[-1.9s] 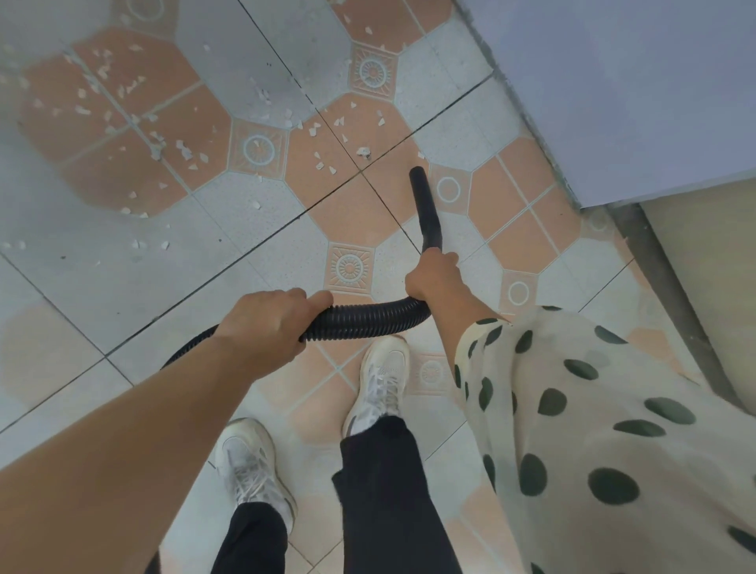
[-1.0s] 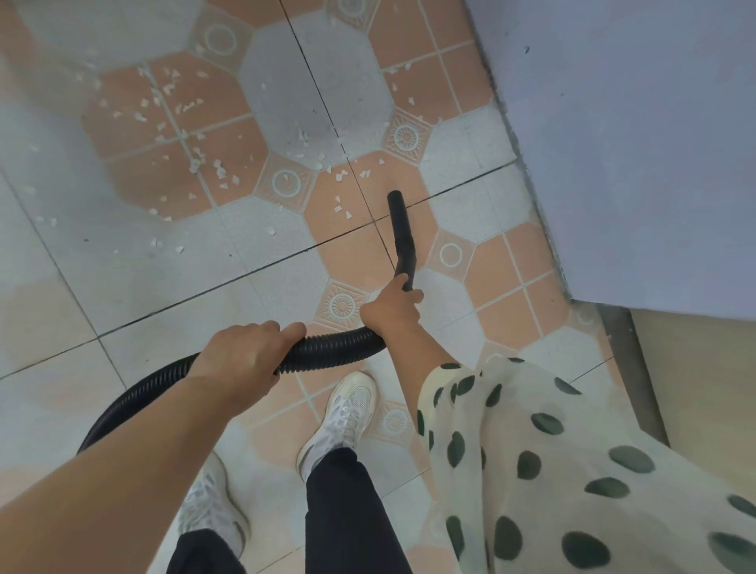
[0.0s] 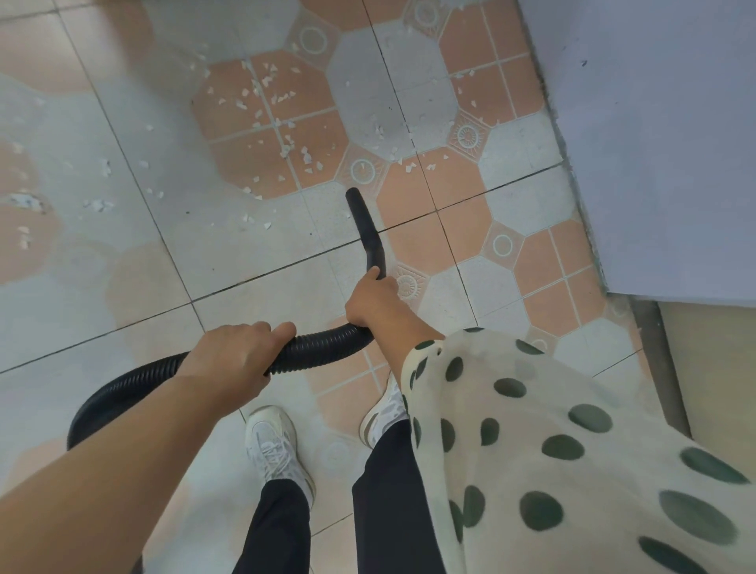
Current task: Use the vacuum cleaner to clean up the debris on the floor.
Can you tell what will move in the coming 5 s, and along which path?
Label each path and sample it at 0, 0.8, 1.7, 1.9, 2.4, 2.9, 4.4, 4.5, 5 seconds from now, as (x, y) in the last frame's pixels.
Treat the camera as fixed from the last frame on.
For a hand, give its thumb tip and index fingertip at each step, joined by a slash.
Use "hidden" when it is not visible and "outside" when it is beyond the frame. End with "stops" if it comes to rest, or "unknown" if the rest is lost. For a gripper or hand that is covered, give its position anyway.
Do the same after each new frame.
black vacuum hose with nozzle: (324, 348) (298, 395) (415, 318) (438, 297) (465, 249) (476, 264) (512, 207) (514, 205) (527, 191)
left hand: (268, 350)/(286, 330) (240, 389)/(261, 371) (381, 320)/(392, 299) (407, 297)/(417, 279) (434, 256)/(441, 234) (444, 261)/(454, 243) (481, 181)/(497, 172) (485, 180)/(501, 170) (504, 168)/(518, 158)
right hand: (352, 305)/(391, 267) (343, 356)/(374, 309) (444, 287)/(467, 243) (466, 266)/(490, 226) (486, 222)/(512, 186) (495, 235)/(513, 201) (543, 200)/(561, 194) (546, 197)/(564, 188) (555, 184)/(573, 175)

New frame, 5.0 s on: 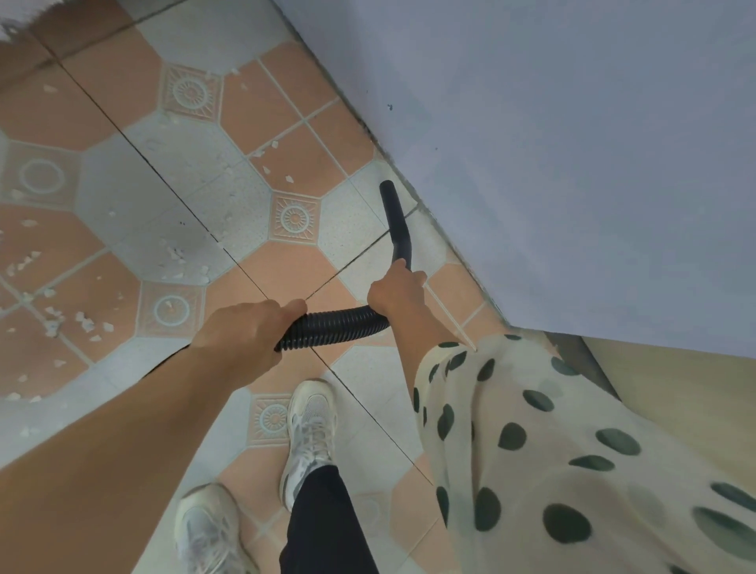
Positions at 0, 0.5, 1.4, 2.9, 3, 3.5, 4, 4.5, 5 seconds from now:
black vacuum hose with nozzle: (338, 325) (386, 396) (311, 261) (350, 340) (354, 343) (323, 334) (260, 340) (251, 312) (215, 258)
left hand: (279, 333)/(298, 308) (335, 388)/(360, 370) (252, 284)/(264, 257) (287, 347)/(308, 326) (295, 350)/(315, 328) (254, 349)/(276, 324) (177, 367)/(197, 340) (175, 345)/(190, 317) (144, 302)/(148, 276)
right hand: (380, 290)/(404, 262) (436, 373)/(463, 352) (350, 213)/(367, 186) (399, 308)/(422, 287) (405, 310)/(428, 288) (369, 287)/(382, 264) (304, 278)/(317, 250) (285, 248)/(297, 217) (245, 188)/(259, 154)

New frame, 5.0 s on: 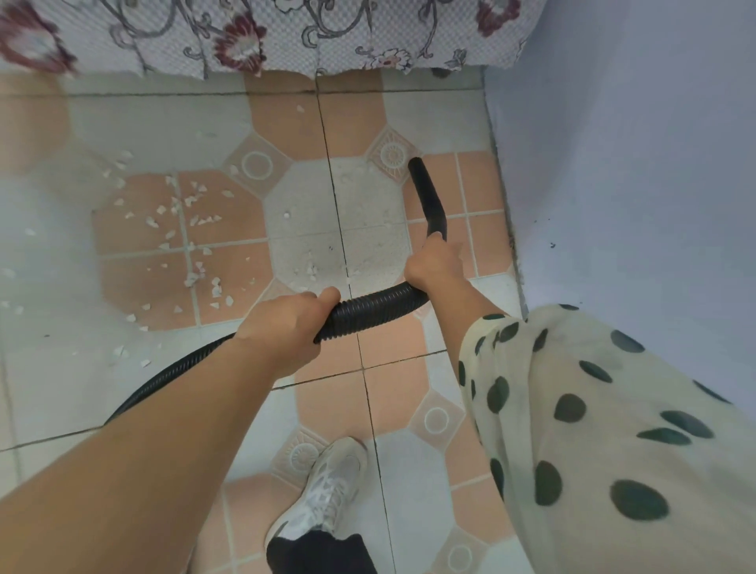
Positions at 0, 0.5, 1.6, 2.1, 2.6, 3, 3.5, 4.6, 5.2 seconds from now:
black vacuum hose with nozzle: (371, 309) (361, 274) (288, 303) (342, 346) (343, 395) (356, 423) (382, 350) (391, 491) (369, 508)
left hand: (313, 325)/(328, 305) (310, 299)/(319, 282) (213, 334)/(215, 318) (275, 369)/(279, 351) (265, 418)/(276, 399) (282, 449)/(295, 433) (328, 388)/(333, 368) (326, 531)/(336, 518) (304, 554)/(317, 544)
right hand: (418, 261)/(439, 237) (401, 218)/(414, 189) (346, 231)/(358, 209) (409, 282)/(418, 266) (418, 336)/(426, 324) (428, 359)/(436, 345) (436, 282)/(441, 268) (448, 412)/(447, 396) (424, 424)/(425, 403)

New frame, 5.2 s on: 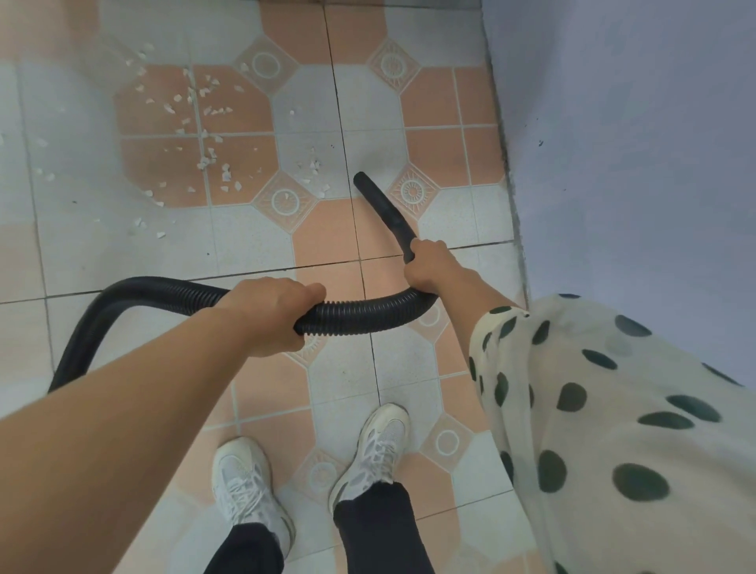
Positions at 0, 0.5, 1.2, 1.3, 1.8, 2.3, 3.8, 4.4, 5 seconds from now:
black vacuum hose with nozzle: (359, 316) (410, 367) (399, 319) (391, 311) (385, 329) (335, 364) (171, 373) (155, 390) (277, 321)
left hand: (299, 323)/(310, 307) (352, 366)/(368, 354) (326, 328)/(338, 317) (319, 322)/(330, 313) (310, 344)/(316, 334) (253, 375)/(259, 367) (52, 392)/(49, 386) (25, 405)/(21, 401) (171, 326)/(179, 312)
right hand: (413, 263)/(415, 254) (466, 326)/(467, 307) (463, 260)/(457, 242) (450, 246)/(442, 227) (441, 258)/(431, 227) (394, 289)/(385, 245) (243, 275)/(226, 239) (235, 294)/(219, 260) (348, 245)/(334, 215)

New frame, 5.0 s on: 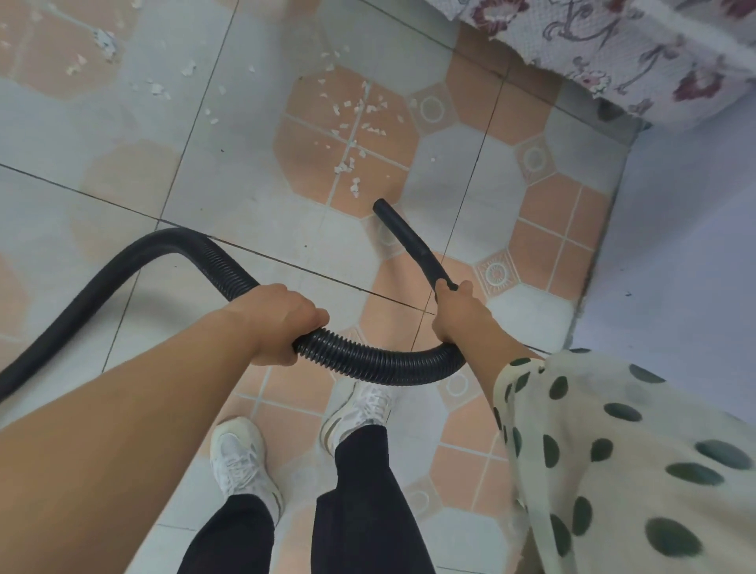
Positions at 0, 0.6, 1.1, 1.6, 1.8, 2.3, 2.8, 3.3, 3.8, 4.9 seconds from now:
black vacuum hose with nozzle: (371, 365) (403, 332) (393, 313) (386, 308) (411, 310) (430, 280) (432, 235) (403, 249) (367, 223) (324, 264)
left hand: (300, 339)/(311, 331) (340, 313)/(349, 305) (326, 298)/(336, 287) (317, 289)/(328, 281) (344, 288)/(357, 279) (366, 261)/(379, 252) (368, 229)/(377, 219) (332, 237)/(340, 227) (294, 206)/(302, 194) (241, 241)/(248, 230)
right hand: (448, 322)/(445, 286) (465, 279)/(451, 241) (462, 266)/(453, 230) (462, 264)/(455, 236) (489, 276)/(484, 247) (504, 249)/(501, 219) (501, 185)/(493, 163) (472, 199)/(462, 178) (447, 172)/(439, 153) (400, 210)/(391, 184)

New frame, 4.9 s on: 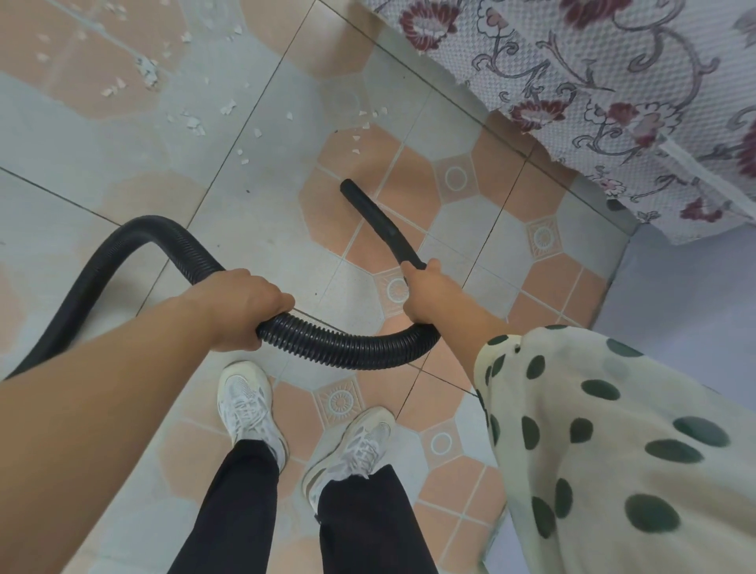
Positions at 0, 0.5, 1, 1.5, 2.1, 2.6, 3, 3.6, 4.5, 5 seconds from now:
black vacuum hose with nozzle: (340, 349) (324, 299) (327, 263) (351, 261) (349, 265) (285, 324) (247, 333) (232, 325) (223, 296) (220, 278)
left hand: (265, 326)/(275, 318) (242, 276)/(251, 267) (241, 239)/(250, 229) (277, 237)/(286, 227) (273, 243)/(282, 235) (200, 298)/(204, 293) (147, 299)/(178, 280) (132, 267)/(68, 209) (129, 239)/(58, 180) (118, 224)/(44, 165)
right hand: (418, 298)/(412, 268) (412, 250)/(411, 225) (417, 223)/(418, 202) (432, 228)/(441, 185) (424, 216)/(444, 175) (351, 255)/(357, 210) (320, 260)/(322, 224) (291, 245)/(305, 228) (305, 227)/(316, 178) (278, 198)/(275, 152)

